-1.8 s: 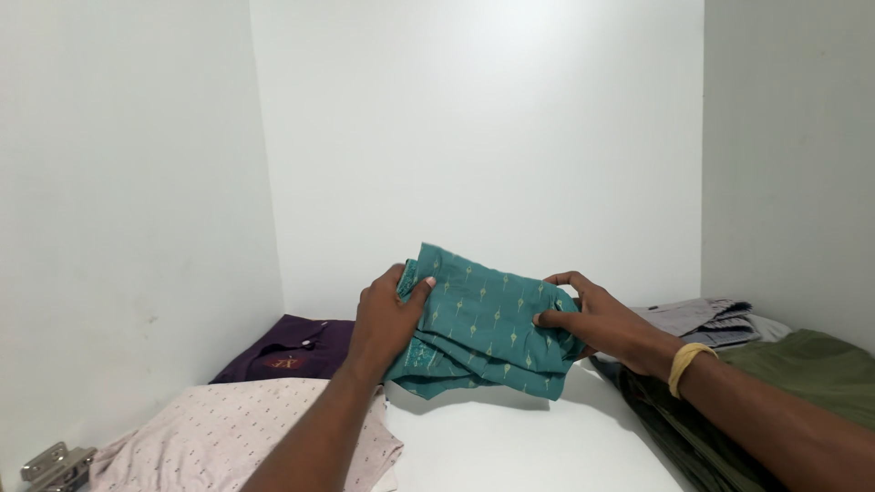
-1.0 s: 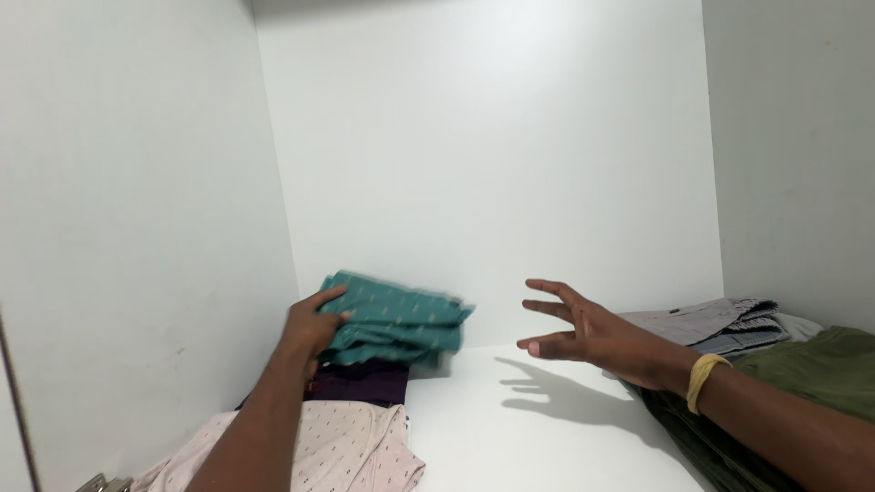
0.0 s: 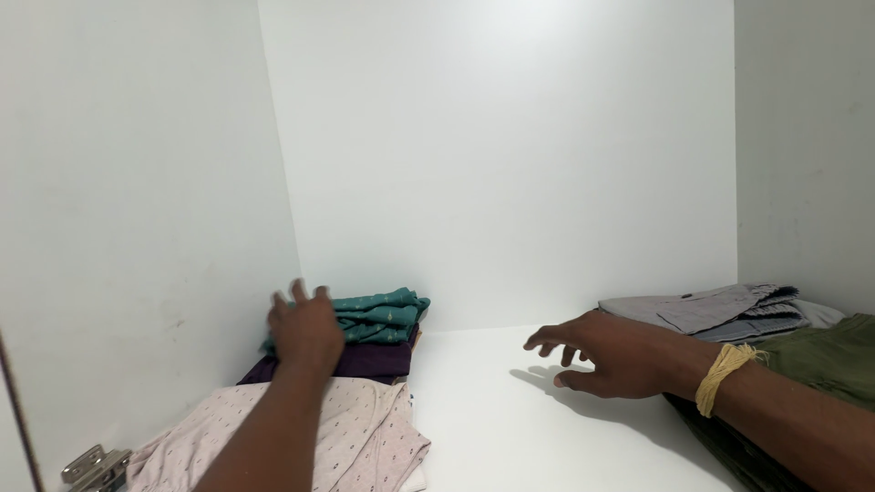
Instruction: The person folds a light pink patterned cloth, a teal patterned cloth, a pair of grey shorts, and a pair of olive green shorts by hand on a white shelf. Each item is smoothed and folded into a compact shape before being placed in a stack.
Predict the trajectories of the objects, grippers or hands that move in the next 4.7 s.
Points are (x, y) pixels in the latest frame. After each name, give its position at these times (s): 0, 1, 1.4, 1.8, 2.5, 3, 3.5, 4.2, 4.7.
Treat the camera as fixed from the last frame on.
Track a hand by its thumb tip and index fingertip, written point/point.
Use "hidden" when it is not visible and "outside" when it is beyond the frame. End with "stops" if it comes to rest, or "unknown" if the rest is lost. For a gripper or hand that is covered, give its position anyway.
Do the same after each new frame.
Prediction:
teal patterned folded cloth: (358, 316) (336, 314) stops
grey folded shorts: (718, 312) (718, 312) (718, 312) (718, 312) (718, 312) (718, 312) (718, 312) (667, 299) (668, 297)
left hand: (326, 328)/(314, 295) (413, 351)/(402, 352) (411, 371)/(408, 368) (416, 369)/(410, 369) stops
right hand: (554, 384)/(525, 346) (633, 264)/(625, 254) (632, 320)/(610, 318) (601, 331)/(603, 329) (604, 323)/(581, 307) (599, 329)/(586, 314) (600, 335)/(592, 307) (607, 349)/(644, 315) (622, 311)/(646, 311)

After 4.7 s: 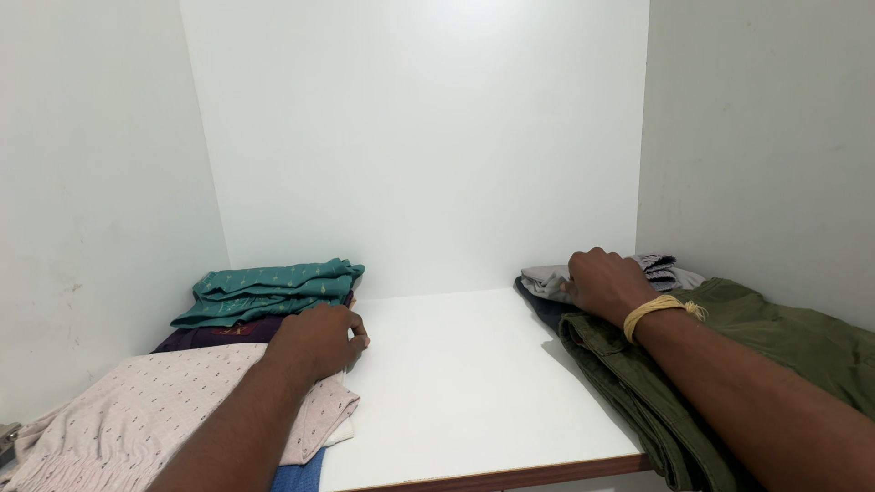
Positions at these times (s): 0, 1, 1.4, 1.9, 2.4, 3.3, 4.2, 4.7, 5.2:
grey folded shorts: (607, 276) (608, 276) (604, 274) (569, 283) (520, 299) (486, 322) (447, 339) (428, 339) (429, 342)
left hand: (362, 348)/(356, 348) (363, 347)/(356, 347) (362, 347)/(356, 348) (360, 349)/(357, 349) (361, 348)/(356, 347) (359, 348)/(355, 347) (359, 348)/(355, 347) (359, 346)/(357, 344) (356, 302)/(347, 306)
right hand: (565, 291)/(587, 291) (572, 300)/(570, 295) (581, 283)/(569, 284) (541, 296)/(531, 299) (515, 298)/(492, 302) (529, 333)/(519, 304) (520, 351)/(497, 307) (490, 343)/(479, 305) (486, 340)/(483, 299)

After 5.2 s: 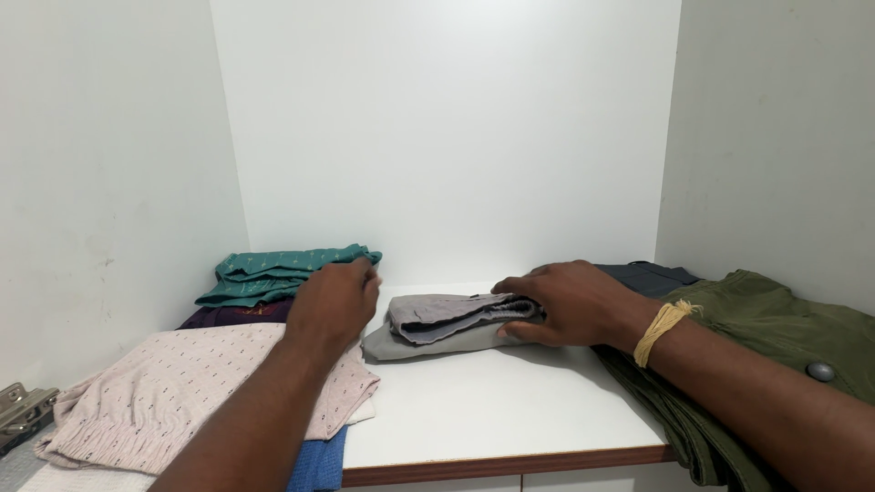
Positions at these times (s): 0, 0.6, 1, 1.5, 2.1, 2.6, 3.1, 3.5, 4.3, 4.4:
grey folded shorts: (458, 325) (467, 328) (465, 326) (473, 327) (475, 333) (468, 319) (468, 330) stops
left hand: (373, 287)/(364, 290) (445, 348)/(410, 321) (454, 364)/(437, 304) (452, 361)/(429, 312) (454, 344)/(438, 316) (466, 354)/(449, 287) (515, 291)/(496, 285) (492, 299)/(466, 302) (424, 319)/(373, 337) (423, 320)/(366, 352)
right hand: (504, 330)/(501, 290) (497, 317)/(504, 292) (499, 350)/(472, 327) (497, 297)/(496, 287) (502, 315)/(509, 318) (477, 297)/(490, 289) (487, 311)/(483, 311) (480, 310)/(484, 301) (516, 309)/(557, 308) (518, 311)/(550, 318)

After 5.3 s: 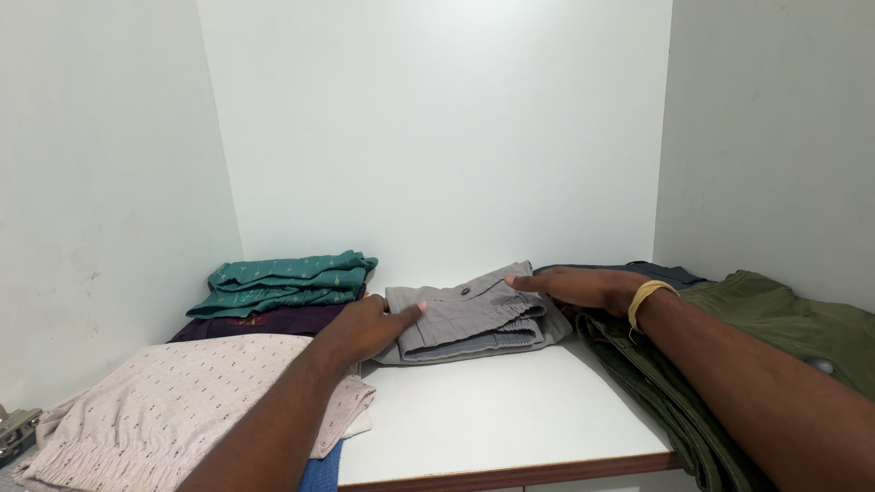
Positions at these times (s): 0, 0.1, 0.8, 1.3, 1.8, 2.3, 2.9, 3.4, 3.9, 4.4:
grey folded shorts: (469, 318) (468, 318) (459, 291) (463, 285) (464, 267) (467, 280) (470, 286) (472, 293) (471, 300) (470, 310)
left hand: (426, 308)/(394, 333) (433, 325)/(396, 329) (422, 343)/(372, 280) (421, 345)/(375, 277) (419, 332)/(402, 306) (417, 344)/(395, 313) (415, 348)/(392, 314) (416, 348)/(393, 308) (418, 339)/(384, 288) (389, 337)/(376, 291)
right hand: (510, 286)/(541, 288) (510, 294)/(545, 283) (515, 314)/(526, 256) (530, 330)/(523, 283) (524, 315)/(523, 265) (526, 328)/(527, 280) (525, 335)/(528, 298) (524, 335)/(526, 298) (525, 337)/(530, 320) (533, 335)/(509, 281)

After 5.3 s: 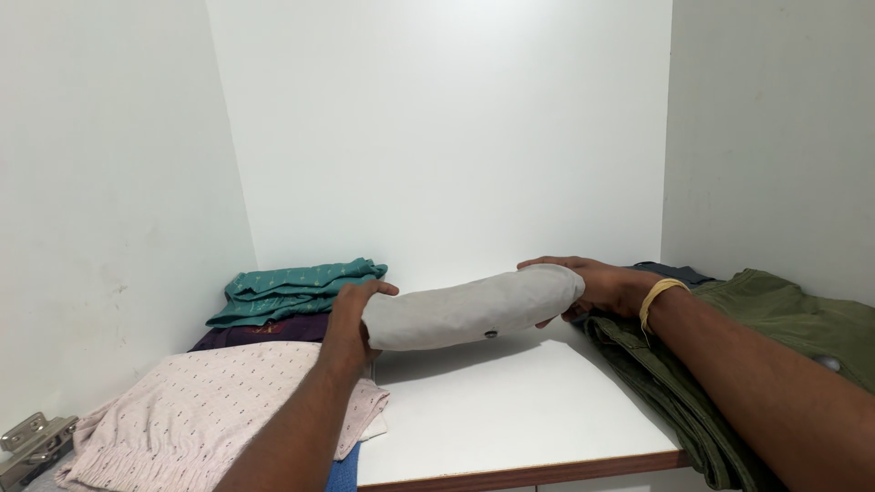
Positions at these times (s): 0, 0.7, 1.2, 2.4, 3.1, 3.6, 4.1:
grey folded shorts: (472, 310) (476, 332) (476, 333) (474, 349) (472, 345) (473, 340) (477, 337)
left hand: (393, 339)/(395, 294) (380, 303)/(389, 281) (390, 312)/(391, 279) (452, 334)/(426, 317) (447, 331)/(427, 317) (487, 323)/(461, 307) (500, 313)/(460, 302)
right hand: (542, 280)/(521, 273) (529, 299)/(524, 289) (517, 291)/(531, 291) (483, 294)/(463, 303) (481, 328)/(481, 303) (489, 324)/(478, 305) (513, 298)/(522, 294)

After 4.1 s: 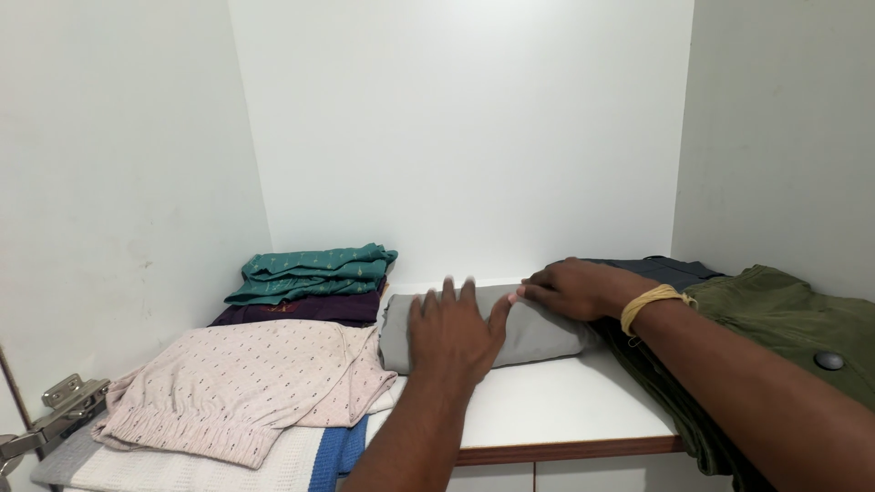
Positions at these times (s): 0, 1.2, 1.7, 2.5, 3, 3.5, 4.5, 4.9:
left hand: (508, 303)/(467, 291) (492, 315)/(470, 322) (494, 317)/(470, 332) (498, 318)/(472, 339) (495, 317)/(473, 332) (492, 321)/(473, 324) (475, 311)/(448, 293) (478, 313)/(452, 293)
right hand: (521, 289)/(529, 285) (511, 285)/(512, 279) (502, 312)/(499, 293) (498, 313)/(492, 296) (507, 304)/(509, 274) (520, 315)/(520, 291) (491, 282)/(497, 253) (484, 323)/(478, 299)

